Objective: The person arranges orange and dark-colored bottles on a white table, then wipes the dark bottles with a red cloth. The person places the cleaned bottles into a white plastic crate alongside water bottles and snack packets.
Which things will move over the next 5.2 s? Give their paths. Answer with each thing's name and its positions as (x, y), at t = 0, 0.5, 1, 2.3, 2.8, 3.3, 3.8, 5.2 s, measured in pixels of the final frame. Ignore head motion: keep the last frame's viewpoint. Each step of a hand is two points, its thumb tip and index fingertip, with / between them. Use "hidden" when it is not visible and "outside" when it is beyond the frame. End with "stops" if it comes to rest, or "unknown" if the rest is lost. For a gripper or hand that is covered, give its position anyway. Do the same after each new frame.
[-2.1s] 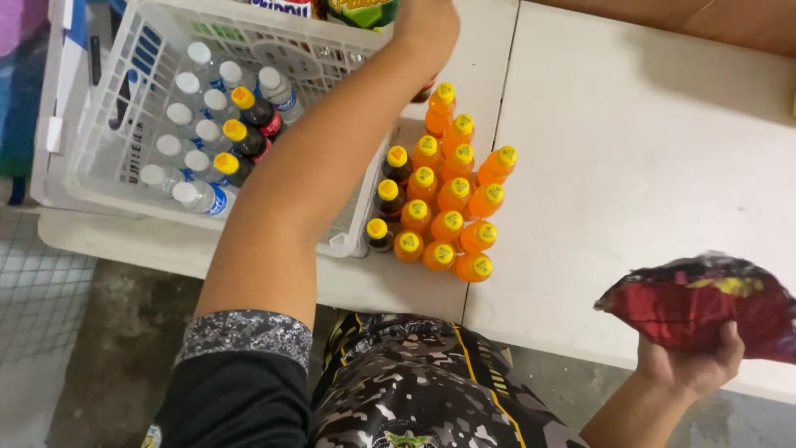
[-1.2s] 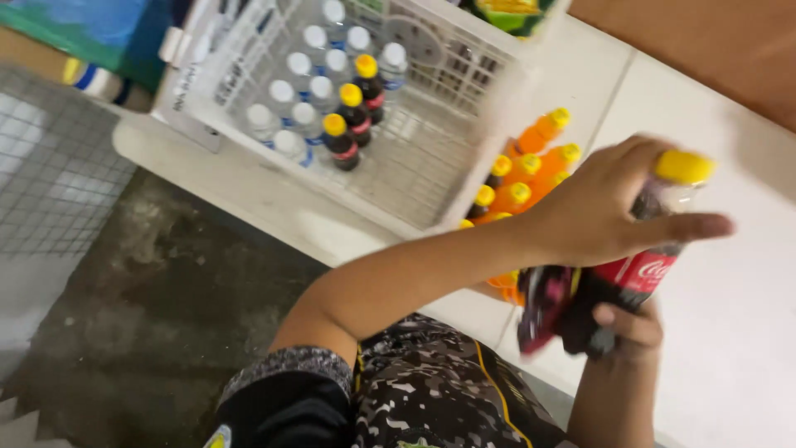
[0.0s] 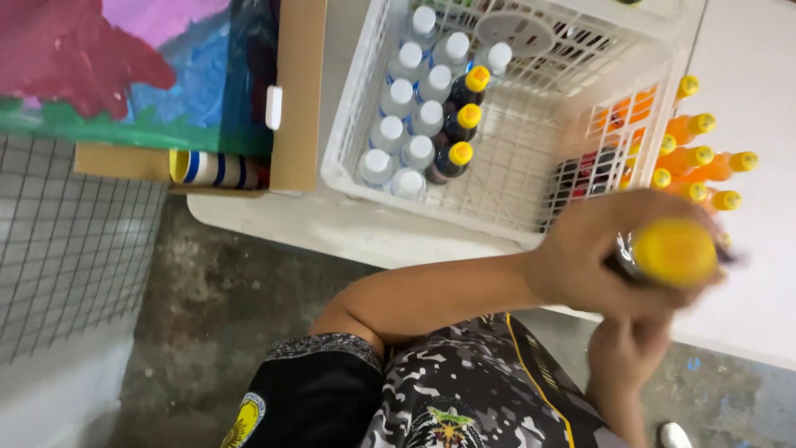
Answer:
red patterned cloth: (724, 256) (634, 256) (605, 277) (555, 293) (557, 287) (600, 297) (562, 280) (757, 233)
yellow-capped Coca-Cola bottle: (653, 259) (598, 246) (576, 233) (546, 217) (537, 247) (592, 235) (565, 227) (568, 315)
left hand: (694, 301)/(707, 232) (641, 202)/(684, 174) (569, 182)/(590, 148) (568, 224)/(590, 137) (551, 260)/(556, 200) (608, 247)/(600, 166) (587, 216)/(577, 158) (586, 288)/(583, 318)
right hand: (612, 301)/(635, 283) (605, 285)/(620, 259) (609, 280)/(614, 222) (571, 257)/(530, 251) (543, 323)/(549, 242) (575, 316)/(604, 258) (546, 297)/(547, 250) (692, 268)/(666, 265)

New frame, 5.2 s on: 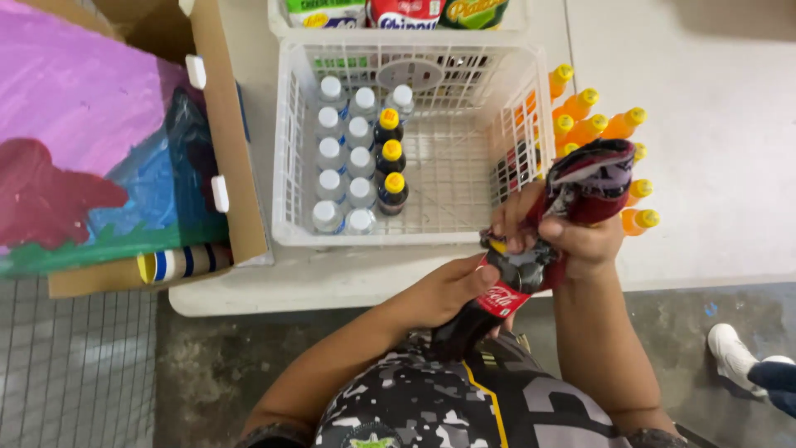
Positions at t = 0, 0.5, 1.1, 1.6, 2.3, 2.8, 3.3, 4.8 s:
red patterned cloth: (585, 189) (554, 170) (577, 143) (549, 163) (563, 135) (584, 149) (573, 148) (617, 139)
yellow-capped Coca-Cola bottle: (491, 299) (492, 247) (497, 272) (489, 264) (492, 227) (494, 258) (497, 234) (461, 242)
left hand: (495, 272)/(507, 297) (512, 281)/(490, 226) (496, 303)/(502, 299) (479, 300)/(489, 238) (510, 265)/(473, 201) (498, 301)/(509, 252) (502, 288)/(479, 216) (476, 255)/(487, 213)
right hand: (549, 231)/(538, 234) (517, 182)/(531, 183) (547, 175)/(542, 186) (511, 196)/(526, 200) (532, 156)/(543, 154) (544, 185)/(549, 190) (544, 165)/(551, 138) (693, 113)/(675, 62)

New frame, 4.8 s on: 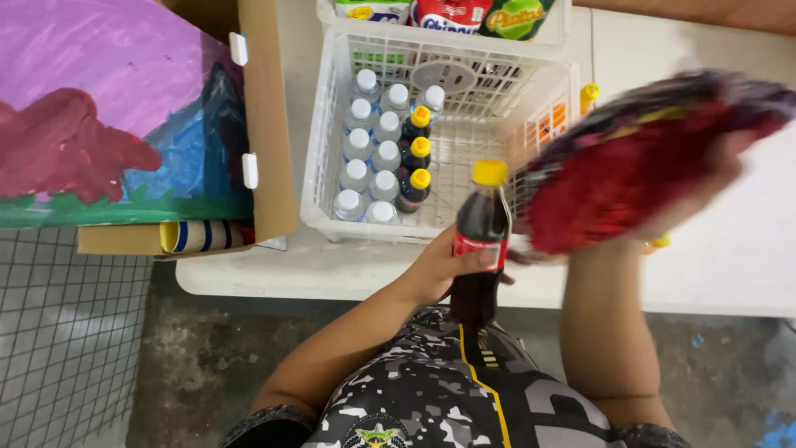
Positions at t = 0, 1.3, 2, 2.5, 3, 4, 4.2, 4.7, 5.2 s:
red patterned cloth: (641, 162) (501, 224) (490, 227) (470, 283) (494, 261) (525, 265) (512, 260) (581, 193) (612, 234)
yellow-capped Coca-Cola bottle: (480, 246) (457, 225) (460, 219) (429, 232) (454, 231) (518, 221) (494, 201) (518, 253) (522, 303)
left hand: (495, 260)/(507, 222) (462, 233)/(474, 192) (436, 213)/(460, 187) (458, 279)/(410, 186) (487, 264)/(435, 197) (542, 253)/(510, 182) (525, 236)/(479, 163) (530, 250)/(510, 222) (533, 258)/(548, 253)
right hand: (716, 142)/(701, 95) (459, 276)/(510, 189) (454, 254)/(511, 182) (485, 229)/(444, 234) (517, 217)/(488, 225) (545, 204)/(510, 196) (526, 216)/(498, 213) (624, 204)/(612, 138) (575, 261)/(587, 207)

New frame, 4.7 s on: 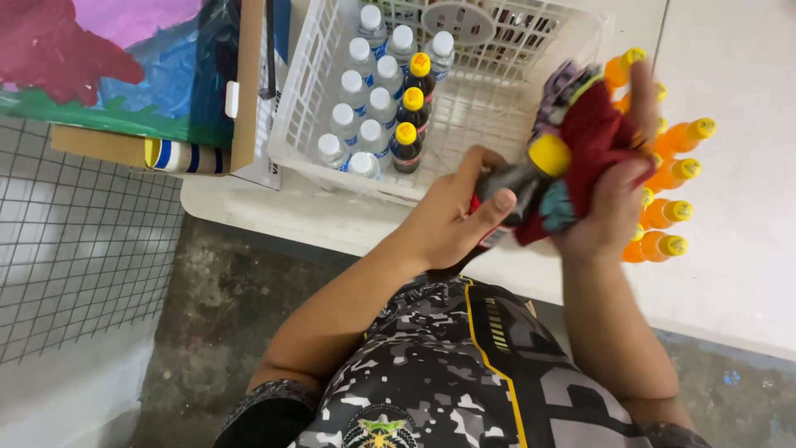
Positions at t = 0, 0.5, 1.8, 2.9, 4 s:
red patterned cloth: (585, 143) (605, 190) (594, 176) (595, 188) (488, 236)
yellow-capped Coca-Cola bottle: (500, 205) (502, 262) (515, 204) (510, 231) (459, 159)
left hand: (505, 198)/(502, 173) (519, 214)/(543, 213) (539, 210)/(516, 185) (532, 214)/(518, 205) (465, 170)/(460, 90)
right hand: (631, 157)/(635, 77) (558, 218)/(582, 156) (582, 188)/(580, 110) (560, 196)/(580, 137) (513, 169)/(485, 173)

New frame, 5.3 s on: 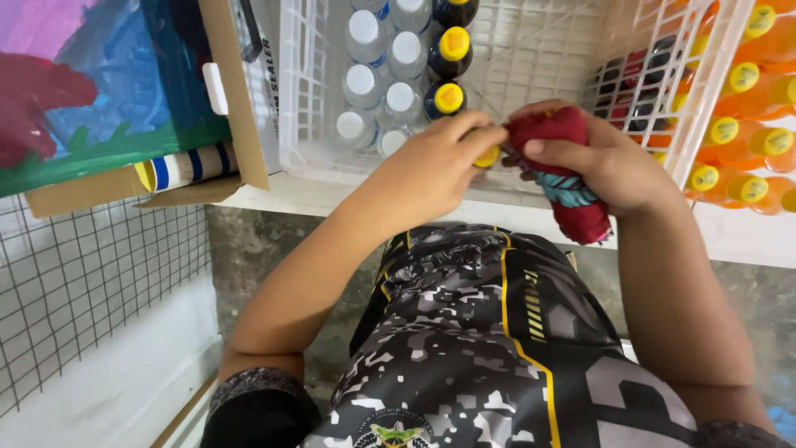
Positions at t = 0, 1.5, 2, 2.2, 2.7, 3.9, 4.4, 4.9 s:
red patterned cloth: (560, 168) (498, 144) (508, 140) (508, 137) (511, 136) (502, 141) stops
yellow-capped Coca-Cola bottle: (483, 157) (439, 147) (440, 148) (442, 146) (456, 144) (441, 145) (438, 145) (447, 144)
left hand: (472, 172)/(502, 137) (441, 162)/(437, 119) (425, 161)/(440, 135) (434, 168)/(439, 135) (441, 167)/(441, 131) (440, 162)/(441, 126) (437, 162)/(441, 138) (445, 164)/(451, 128)
right hand: (534, 152)/(518, 122) (483, 81)/(483, 110) (499, 72)/(506, 105) (506, 71)/(508, 103) (509, 67)/(505, 99) (497, 88)/(494, 103) stops

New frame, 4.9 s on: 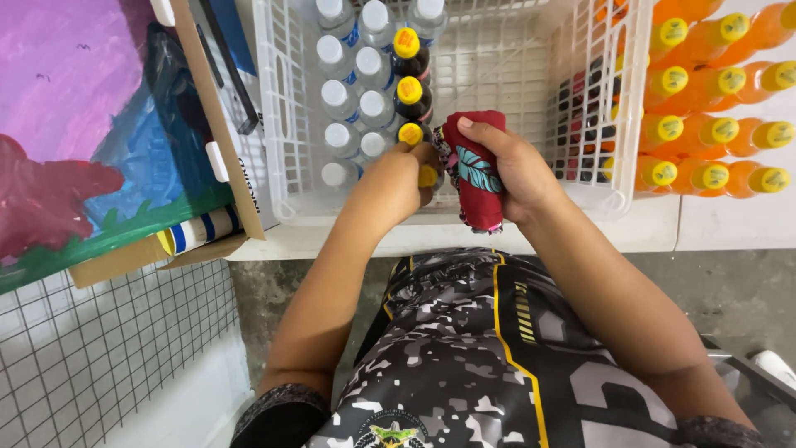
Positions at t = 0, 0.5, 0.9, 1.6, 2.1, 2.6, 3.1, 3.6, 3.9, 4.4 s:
red patterned cloth: (475, 171) (474, 168) (470, 169) (468, 166) (471, 163) (471, 155) (467, 156) (465, 153) (466, 150) (695, 209)
yellow-capped Coca-Cola bottle: (427, 178) (426, 175) (414, 180) (410, 176) (406, 169) stops
left hand: (430, 195)/(432, 162) (429, 197)/(426, 161) (409, 194)/(412, 172) (418, 198)/(405, 164) (398, 171)/(387, 139) outside (407, 2)/outside (417, 8)/outside (420, 7)/outside (578, 110)/(584, 81)
right hand: (459, 123)/(465, 136) (458, 120)/(465, 132) (453, 122)/(462, 134) (451, 117)/(461, 133) (457, 109)/(465, 128) (472, 108)/(454, 122) (465, 110)/(450, 124) (461, 105)/(446, 123) (475, 101)/(447, 109) (795, 193)/(738, 151)

